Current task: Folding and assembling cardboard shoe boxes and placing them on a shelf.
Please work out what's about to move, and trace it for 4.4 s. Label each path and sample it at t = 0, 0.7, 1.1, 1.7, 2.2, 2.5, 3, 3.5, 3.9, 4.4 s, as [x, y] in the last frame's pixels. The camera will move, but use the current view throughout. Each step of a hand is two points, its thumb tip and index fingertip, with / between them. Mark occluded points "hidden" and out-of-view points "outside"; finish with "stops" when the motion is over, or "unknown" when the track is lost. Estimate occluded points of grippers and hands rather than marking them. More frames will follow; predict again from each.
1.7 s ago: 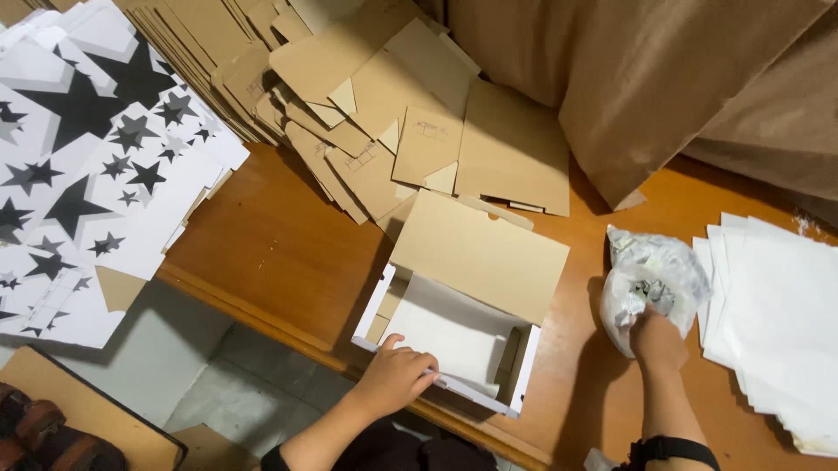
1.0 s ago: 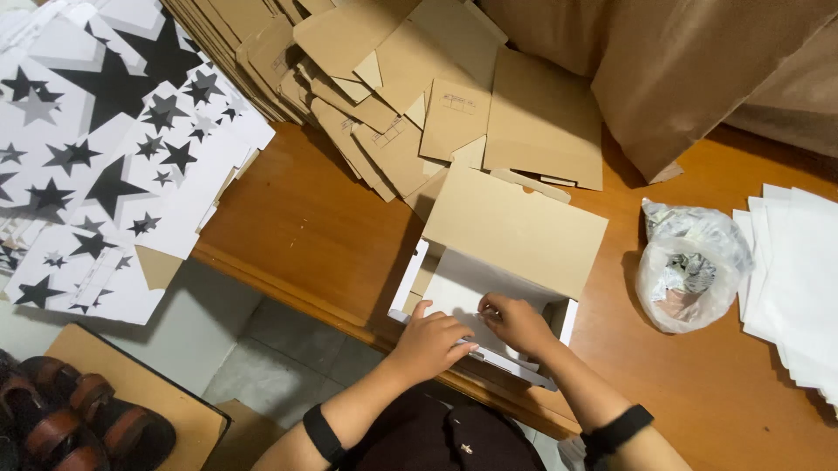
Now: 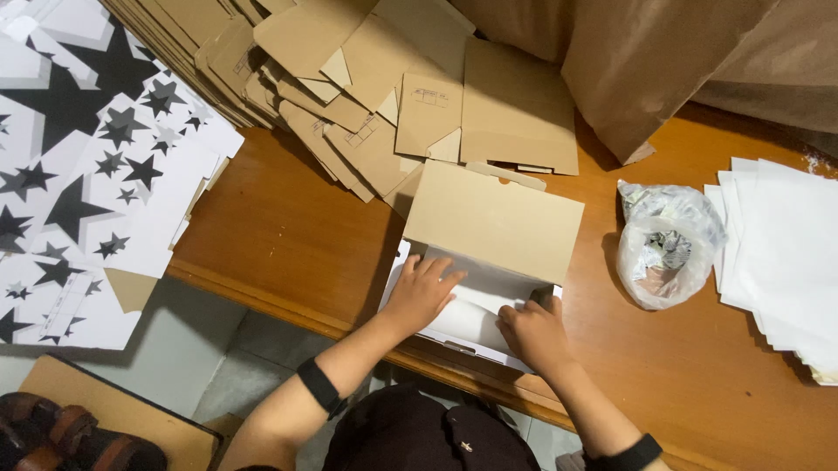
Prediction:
star-patterned shoe box: [481, 285] [481, 277] [481, 279] [477, 286] [475, 307] [475, 301] [469, 298] [468, 294] stops
left hand: [454, 299]/[463, 277] [445, 280]/[444, 285] [446, 318]/[441, 308] [432, 236]/[401, 205] [407, 291]/[393, 245] [409, 332]/[390, 262] [416, 338]/[394, 287] [438, 337]/[444, 309] [436, 331]/[445, 308] [438, 346]/[443, 308]
right hand: [500, 325]/[501, 317] [497, 301]/[510, 306] [490, 326]/[488, 314] [500, 315]/[497, 297] [553, 329]/[602, 317] [534, 339]/[568, 307] [512, 345]/[522, 325] [506, 345]/[511, 328] stops

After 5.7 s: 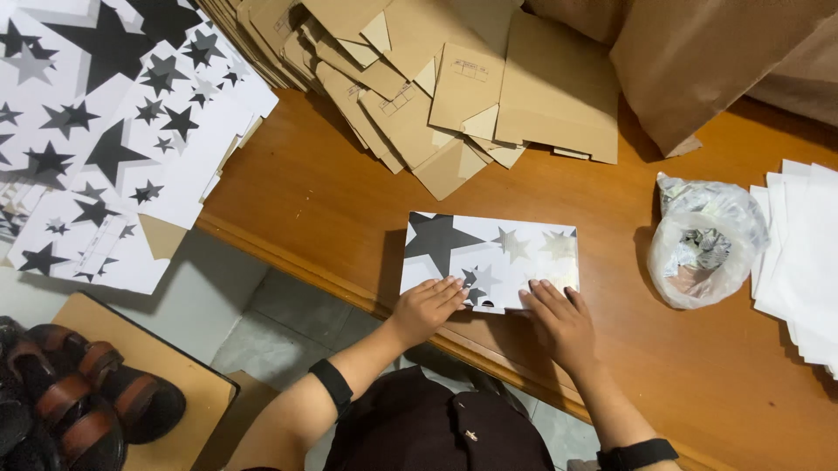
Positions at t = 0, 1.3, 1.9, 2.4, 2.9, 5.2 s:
star-patterned shoe box: [490, 264] [487, 263] [484, 259] [484, 260] [449, 256] hidden
left hand: [462, 306]/[466, 291] [471, 307]/[461, 292] [480, 305]/[482, 281] [475, 305]/[480, 285] [389, 267]/[391, 247] unknown
right hand: [534, 311]/[523, 294] [500, 306]/[498, 301] [495, 304]/[498, 289] [499, 302]/[503, 278] [504, 298]/[521, 257] [144, 454]/[162, 418]

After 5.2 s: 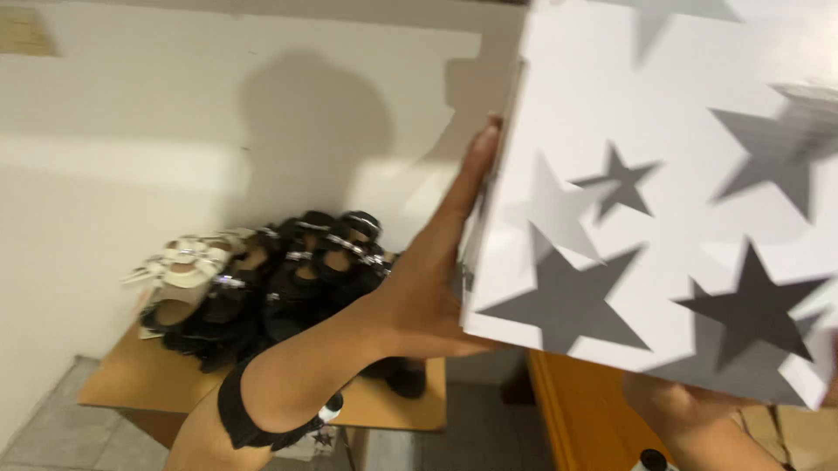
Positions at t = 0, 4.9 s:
left hand: [539, 361]/[485, 145] [503, 308]/[517, 282]
right hand: [525, 402]/[644, 412] outside

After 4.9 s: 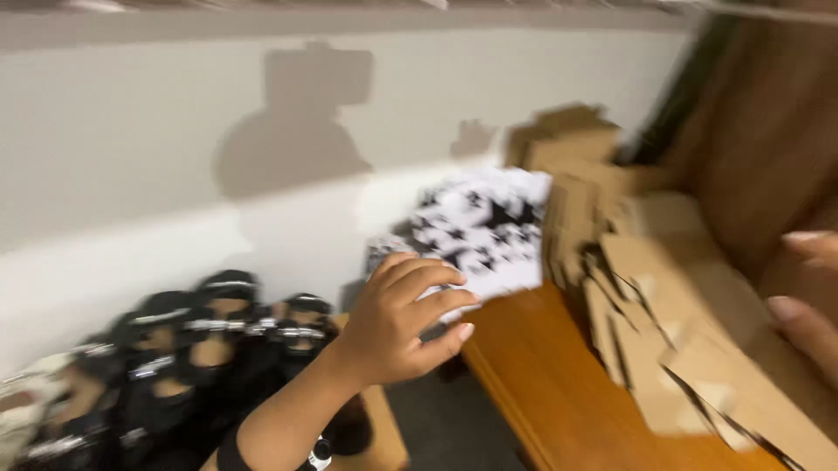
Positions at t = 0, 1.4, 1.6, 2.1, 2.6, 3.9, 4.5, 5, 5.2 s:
star-patterned shoe box: [478, 249] [446, 254] [458, 255] [562, 280] [717, 406] outside outside outside outside
left hand: [467, 330]/[471, 304] [367, 290]/[364, 301] [387, 287]/[386, 294] [418, 304]/[420, 293] [539, 336]/[526, 303] [622, 381]/[605, 390] [672, 426]/[674, 437] [676, 443]/[665, 462] [675, 432]/[660, 461]
right hand: [772, 313]/[790, 265] [532, 312]/[524, 299] [545, 323]/[541, 311] [667, 410]/[731, 384] outside outside outside outside outside

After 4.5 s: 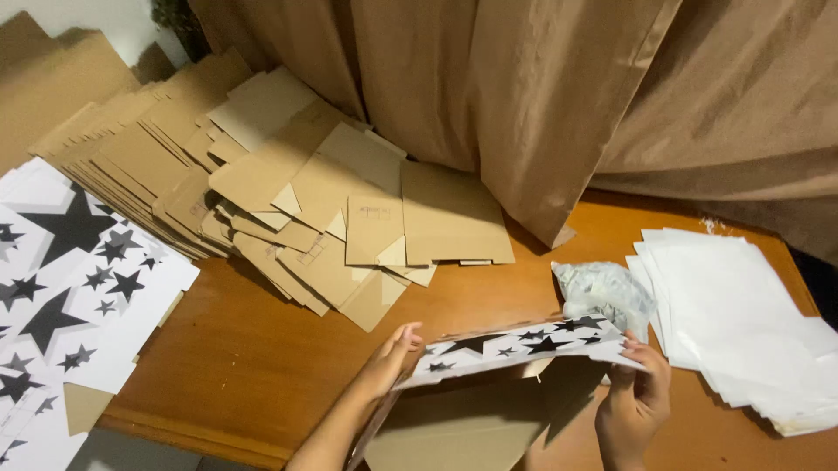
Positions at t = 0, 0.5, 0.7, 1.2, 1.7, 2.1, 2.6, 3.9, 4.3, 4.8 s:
star-patterned shoe box: [504, 386] [505, 380] [517, 373] [438, 367] [423, 369] [472, 383] [517, 358] [471, 361] [486, 366] [491, 363]
left hand: [404, 330]/[420, 327] [424, 330]/[434, 341] [420, 320]/[431, 343] [409, 301]/[420, 312] [398, 292]/[405, 292] [404, 281]/[404, 273] [423, 256]/[436, 265] [376, 312]/[397, 302] [408, 356]/[409, 319] [419, 347]/[424, 320]
right hand: [622, 362]/[626, 353] [636, 357]/[639, 348] [655, 350]/[662, 339] [560, 340]/[523, 340] [534, 362]/[506, 360] [559, 354]/[546, 339] [570, 346]/[560, 344] [606, 362]/[592, 344] [567, 409]/[570, 365] [554, 412]/[576, 391]

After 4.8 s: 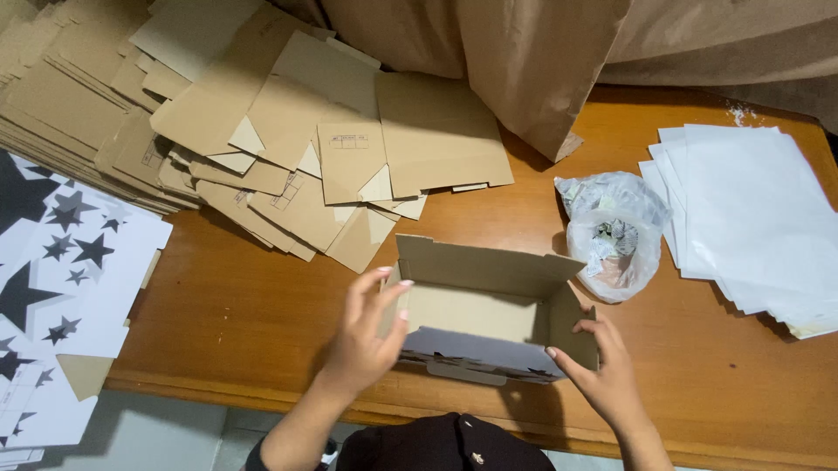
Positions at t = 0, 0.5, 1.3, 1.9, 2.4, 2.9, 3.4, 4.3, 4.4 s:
star-patterned shoe box: [482, 314] [479, 328] [479, 331] [474, 337] stops
left hand: [400, 309]/[401, 280] [455, 301]/[444, 237] [431, 328]/[436, 286] [430, 337]/[426, 318] [430, 342]/[430, 313] [435, 342]/[435, 313] [351, 299]/[348, 275] [420, 320]/[388, 272] [418, 318]/[388, 271]
right hand: [553, 353]/[576, 329] [541, 397]/[567, 321] [547, 388]/[582, 325] [579, 357]/[576, 317] [531, 365]/[524, 342] [527, 368]/[524, 343] [541, 363]/[538, 328] [540, 364]/[532, 334] [538, 375]/[530, 336]

